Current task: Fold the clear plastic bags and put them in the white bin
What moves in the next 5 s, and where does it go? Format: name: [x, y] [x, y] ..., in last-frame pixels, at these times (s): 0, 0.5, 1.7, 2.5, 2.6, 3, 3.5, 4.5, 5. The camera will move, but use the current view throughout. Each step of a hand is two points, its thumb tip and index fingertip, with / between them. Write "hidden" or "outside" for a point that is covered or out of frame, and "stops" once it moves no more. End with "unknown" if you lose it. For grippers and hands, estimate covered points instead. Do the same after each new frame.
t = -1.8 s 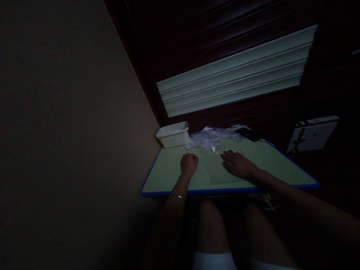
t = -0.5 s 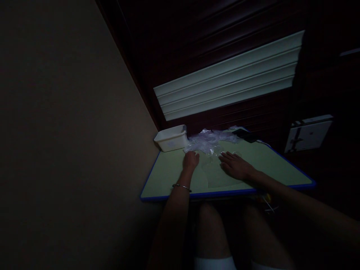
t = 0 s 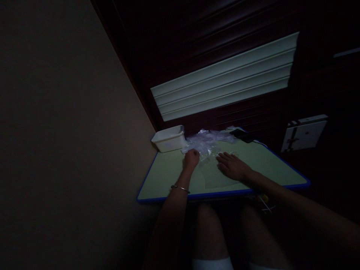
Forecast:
clear plastic bag: [215, 170] [216, 170] [218, 171] [218, 171] [218, 171] [220, 170] [222, 170] [224, 170] [225, 172]
left hand: [198, 153]/[199, 154] [201, 149]/[203, 152] [203, 148]/[205, 148] [207, 158]/[210, 156] [205, 160]/[210, 157] [209, 166]/[215, 161] [211, 167]/[217, 161] stops
right hand: [219, 165]/[216, 158] [219, 165]/[216, 158] [219, 165]/[216, 158] [219, 165]/[216, 158] [219, 165]/[216, 158] [220, 164]/[217, 156] [225, 158]/[221, 152] [224, 156]/[221, 149] unknown

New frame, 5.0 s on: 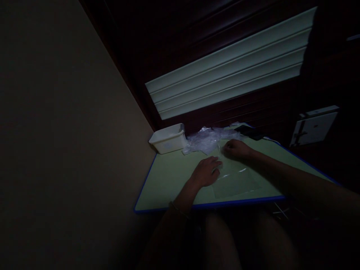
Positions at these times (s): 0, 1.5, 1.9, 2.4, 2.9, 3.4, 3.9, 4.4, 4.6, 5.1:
clear plastic bag: [233, 175] [233, 177] [234, 177] [233, 177] [233, 177] [234, 177] [233, 177] [225, 172] stops

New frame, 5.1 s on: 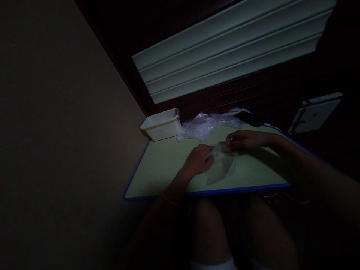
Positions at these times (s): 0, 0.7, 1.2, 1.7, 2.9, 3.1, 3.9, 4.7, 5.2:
clear plastic bag: [220, 161] [224, 164] [225, 165] [224, 165] [224, 168] [225, 167] [226, 169] [225, 165] [223, 164]
left hand: [212, 157]/[216, 149] [214, 159]/[220, 150] [215, 159]/[220, 150] [216, 159]/[221, 149] [215, 159]/[220, 150] [214, 160]/[220, 150] [212, 157]/[216, 152] [209, 154]/[207, 140] [203, 139]/[204, 140]
right hand: [229, 148]/[231, 150] [229, 148]/[226, 151] [252, 160]/[243, 160] [232, 181]/[232, 163] [263, 197]/[244, 178] [255, 165]/[243, 157] [220, 145]/[224, 147] [217, 143]/[218, 142] [216, 144]/[213, 138]

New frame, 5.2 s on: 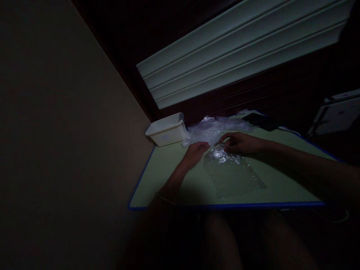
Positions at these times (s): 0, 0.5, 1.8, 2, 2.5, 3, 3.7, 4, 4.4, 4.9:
clear plastic bag: [233, 173] [234, 171] [228, 161] [226, 160] [224, 159] [222, 157] [221, 156] [221, 158] [221, 167] [222, 168]
left hand: [210, 145]/[210, 146] [218, 147]/[216, 147] [215, 145]/[214, 146] [214, 145]/[213, 145] [214, 147]/[212, 145] [211, 149]/[211, 149] [209, 151]/[209, 148] [206, 153]/[206, 152] [203, 162]/[208, 159] [202, 174]/[211, 167]
right hand: [224, 151]/[221, 144] [223, 150]/[220, 143] [222, 143]/[221, 136] [224, 145]/[222, 142] [224, 145]/[225, 147] [225, 146]/[224, 148] [227, 148]/[225, 151] [226, 149]/[228, 155] [237, 162]/[225, 157] [244, 167]/[225, 157]

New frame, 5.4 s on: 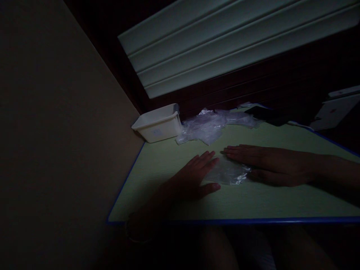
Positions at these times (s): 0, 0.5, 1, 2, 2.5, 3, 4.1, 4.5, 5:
left hand: [219, 190]/[221, 159] [221, 191]/[221, 159] [264, 233]/[243, 177] [273, 210]/[247, 170] [274, 211]/[247, 171] [276, 212]/[246, 171] [275, 216]/[243, 168] [242, 224]/[219, 177] [256, 190]/[230, 157]
right hand: [252, 177]/[228, 155] [254, 160]/[233, 142] [260, 157]/[240, 148] [268, 172]/[245, 159] [265, 171]/[243, 156] [263, 164]/[245, 155] [257, 169]/[238, 149] [260, 178]/[237, 157] [260, 180]/[237, 156]

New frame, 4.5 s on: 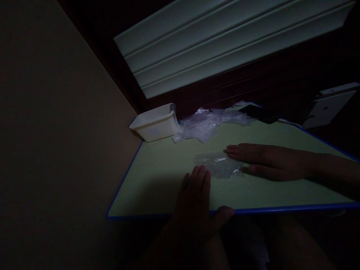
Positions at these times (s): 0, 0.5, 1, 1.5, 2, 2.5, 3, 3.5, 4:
left hand: [232, 215]/[212, 173] [245, 184]/[223, 154] [224, 184]/[208, 157] stops
right hand: [251, 172]/[229, 154] [251, 175]/[229, 153] [250, 175]/[228, 155] [242, 158]/[227, 142] [221, 177]/[221, 154] [245, 144]/[239, 143] [226, 149]/[227, 146] [229, 150]/[234, 149] [228, 149]/[225, 146]

